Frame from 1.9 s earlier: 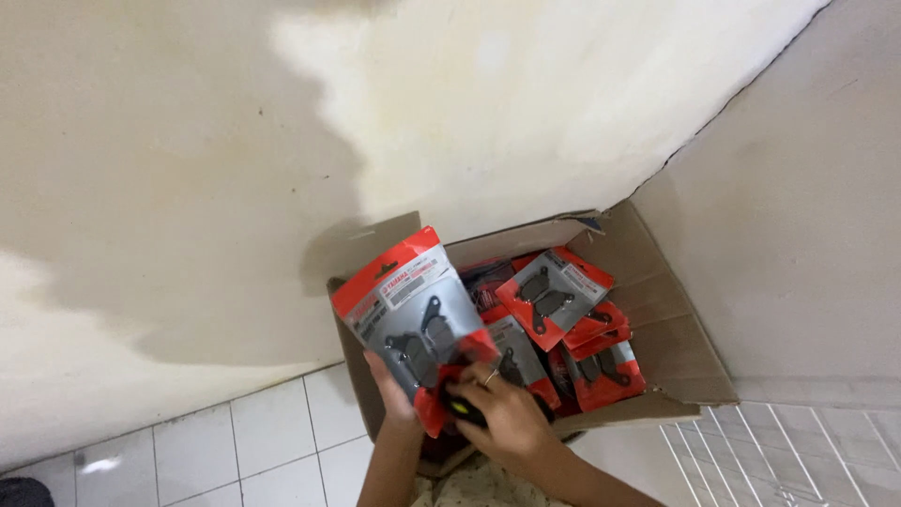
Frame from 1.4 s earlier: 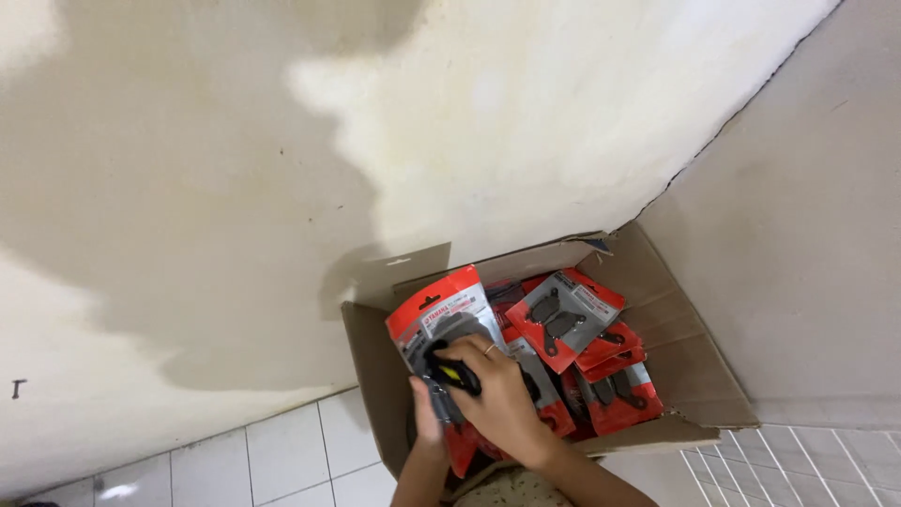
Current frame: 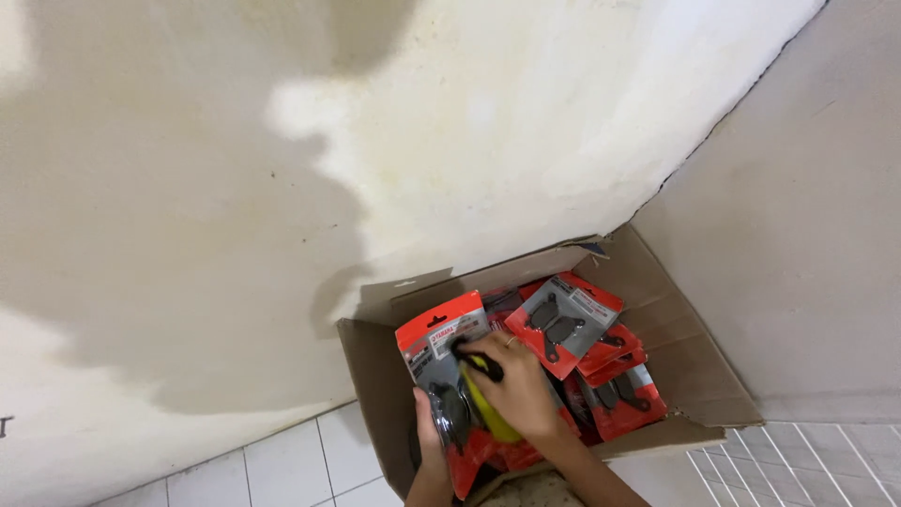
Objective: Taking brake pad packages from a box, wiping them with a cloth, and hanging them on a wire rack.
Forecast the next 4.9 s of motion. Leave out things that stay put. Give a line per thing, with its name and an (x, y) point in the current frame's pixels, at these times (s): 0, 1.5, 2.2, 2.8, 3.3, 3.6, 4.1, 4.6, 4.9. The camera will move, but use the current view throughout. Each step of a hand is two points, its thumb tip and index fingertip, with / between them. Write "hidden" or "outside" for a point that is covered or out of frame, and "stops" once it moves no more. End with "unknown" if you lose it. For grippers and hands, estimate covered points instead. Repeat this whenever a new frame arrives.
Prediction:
red and silver Yamaha brake pad package: (458, 387) (446, 382) (439, 380) (445, 411) (449, 412) (448, 412) (468, 420) (472, 421) (459, 408)
yellow and black cloth: (484, 390) (472, 385) (498, 357) (507, 354) (507, 366) (519, 373) (497, 367) (491, 385) (505, 372)
left hand: (415, 391)/(459, 375) (400, 380)/(434, 357) (404, 384)/(437, 382) (388, 395)/(465, 378) (394, 393)/(469, 378) (388, 393)/(469, 374) (431, 407)/(475, 404) (439, 401)/(475, 402) (419, 399)/(463, 388)
right hand: (470, 368)/(467, 346) (455, 391)/(457, 360) (478, 355)/(479, 334) (490, 354)/(486, 331) (487, 366)/(482, 343) (496, 361)/(496, 338) (478, 359)/(479, 338) (470, 368)/(475, 352) (488, 360)/(493, 345)

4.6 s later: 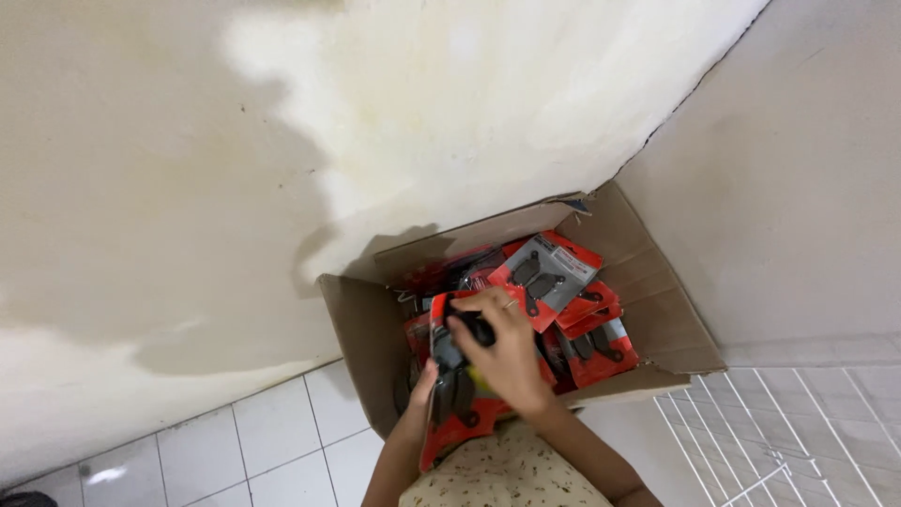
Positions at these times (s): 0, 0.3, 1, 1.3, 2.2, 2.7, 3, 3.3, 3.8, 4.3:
red and silver Yamaha brake pad package: (459, 377) (445, 364) (433, 354) (441, 353) (462, 356) (455, 349) (441, 332) (416, 323) (420, 324) (406, 329)
yellow and black cloth: (476, 338) (491, 326) (490, 328) (478, 342) (465, 359) (456, 365) (447, 378) (435, 434) (473, 384) (457, 406)
left hand: (426, 358)/(462, 359) (405, 355)/(450, 344) (391, 342)/(442, 326) (391, 331)/(443, 320) (416, 337)/(461, 332) (406, 334)/(448, 327) (396, 325)/(444, 309) (363, 324)/(428, 294) (364, 337)/(424, 290) (337, 341)/(402, 290)
right hand: (455, 322)/(461, 305) (474, 314)/(479, 299) (466, 326)/(465, 312) (453, 338)/(448, 324) (436, 351)/(428, 337) (431, 360)/(431, 351) (422, 384)/(430, 374) (410, 442)/(428, 438) (447, 368)/(463, 376) (431, 396)/(451, 408)

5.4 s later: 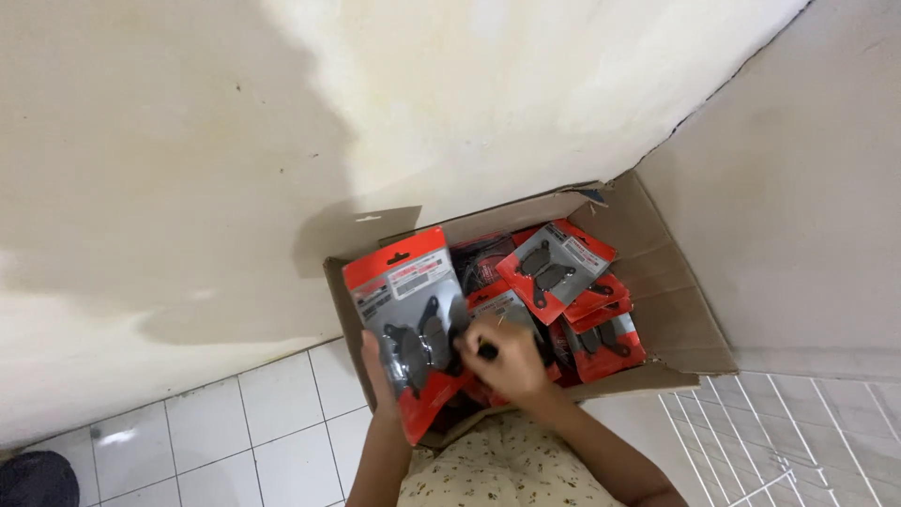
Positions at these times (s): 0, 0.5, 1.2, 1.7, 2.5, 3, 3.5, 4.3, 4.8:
yellow and black cloth: (486, 351) (519, 371) (537, 351) (501, 296) (499, 290) (495, 283) (506, 300) (567, 267) (494, 268)
left hand: (362, 328)/(420, 310) (343, 325)/(394, 288) (343, 312)/(386, 278) (343, 311)/(392, 276) (369, 298)/(414, 276) (364, 297)/(409, 275) (363, 297)/(408, 278) (346, 308)/(397, 283) (354, 310)/(401, 287)
right hand: (464, 347)/(480, 347) (490, 349)/(507, 346) (550, 303)/(511, 301) (528, 304)/(549, 261) (527, 308)/(490, 302) (508, 291)/(496, 277) (528, 292)/(521, 280) (634, 248)/(605, 226) (526, 363)/(517, 324)

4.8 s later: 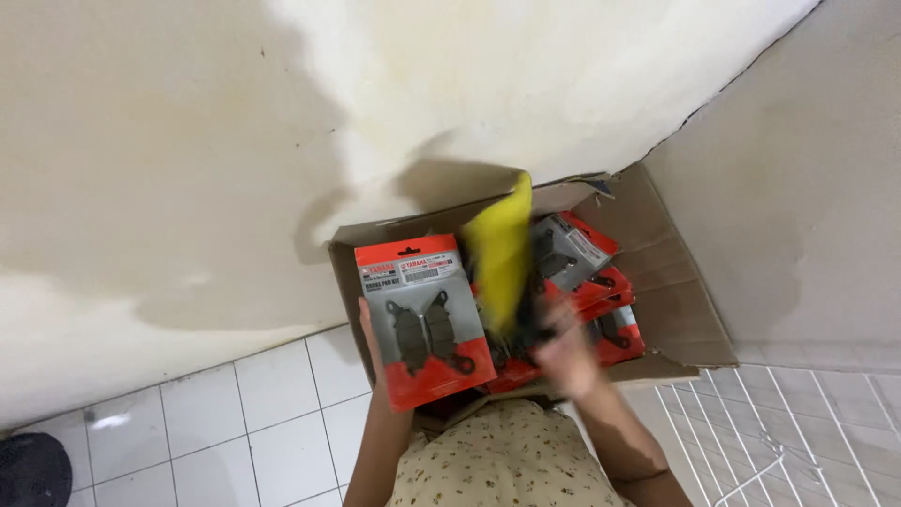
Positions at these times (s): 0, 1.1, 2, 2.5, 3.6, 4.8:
red and silver Yamaha brake pad package: (425, 320) (441, 331) (445, 334) (445, 334) (427, 324) (435, 321)
yellow and black cloth: (504, 261) (474, 340) (475, 348) (461, 326) (535, 316) (500, 306)
left hand: (360, 301)/(407, 278) (383, 307)/(433, 293) (396, 303)/(449, 292) (392, 306)/(450, 294) (358, 306)/(435, 272) (382, 310)/(435, 288)
right hand: (535, 357)/(526, 317) (512, 330)/(510, 317) (492, 329)/(490, 293) (463, 346)/(475, 326) (546, 327)/(512, 305) (497, 297)/(503, 274)

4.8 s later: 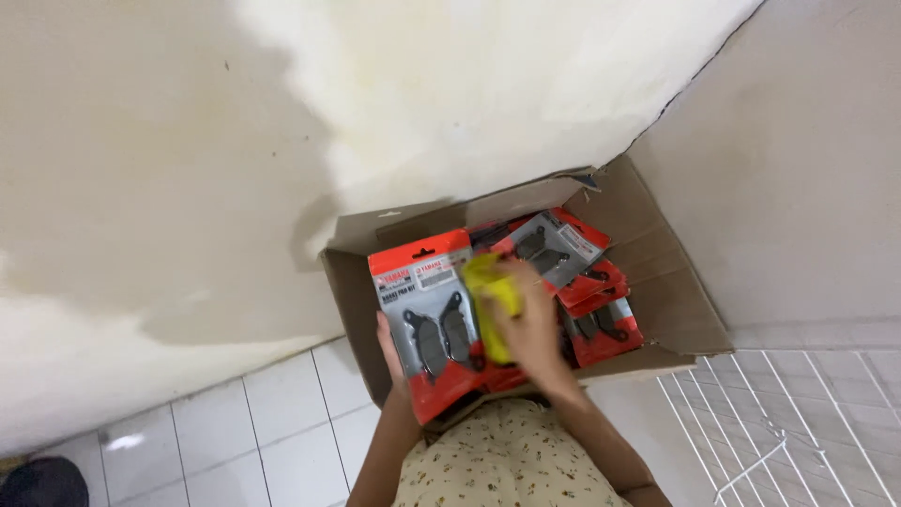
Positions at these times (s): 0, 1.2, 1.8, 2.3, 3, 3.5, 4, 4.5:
red and silver Yamaha brake pad package: (429, 323) (419, 317) (409, 305) (440, 320) (465, 327) (478, 336) (474, 335) (468, 351)
yellow and black cloth: (491, 304) (476, 324) (458, 387) (439, 340) (450, 342) (444, 328) (442, 322) (471, 287)
left hand: (377, 314)/(428, 290) (359, 323)/(398, 293) (351, 321)/(398, 276) (388, 344)/(425, 313) (437, 351)/(469, 318) (448, 363)/(477, 324) (439, 354)/(465, 314) (445, 361)/(476, 319)
right hand: (488, 295)/(492, 272) (472, 313)/(473, 280) (445, 397)/(445, 358) (423, 335)/(426, 299) (445, 324)/(438, 297) (435, 316)/(436, 288) (434, 307)/(436, 282) (470, 267)/(479, 242)

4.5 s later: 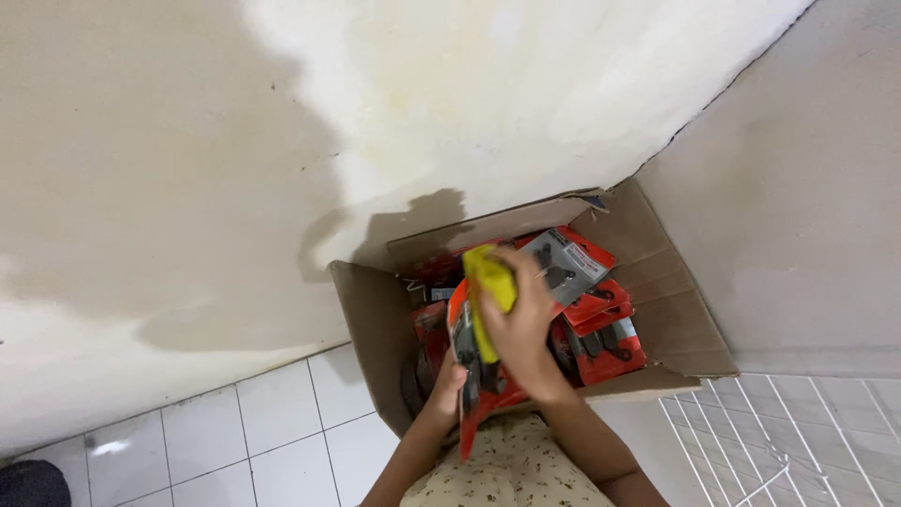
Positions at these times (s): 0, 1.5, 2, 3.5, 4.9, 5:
red and silver Yamaha brake pad package: (479, 358) (425, 340) (419, 330) (379, 312) (463, 363) (456, 362)
yellow and black cloth: (489, 293) (496, 351) (468, 340) (482, 368) (483, 350) (499, 345)
left hand: (456, 367)/(486, 327) (376, 345)/(413, 317) (371, 335)/(411, 309) (345, 332)/(392, 283) (426, 375)/(456, 347) (420, 370)/(455, 342)
right hand: (487, 274)/(498, 249) (479, 338)/(480, 285) (462, 353)/(462, 315) (471, 377)/(482, 350) (465, 355)/(481, 329) (484, 334)/(500, 303)

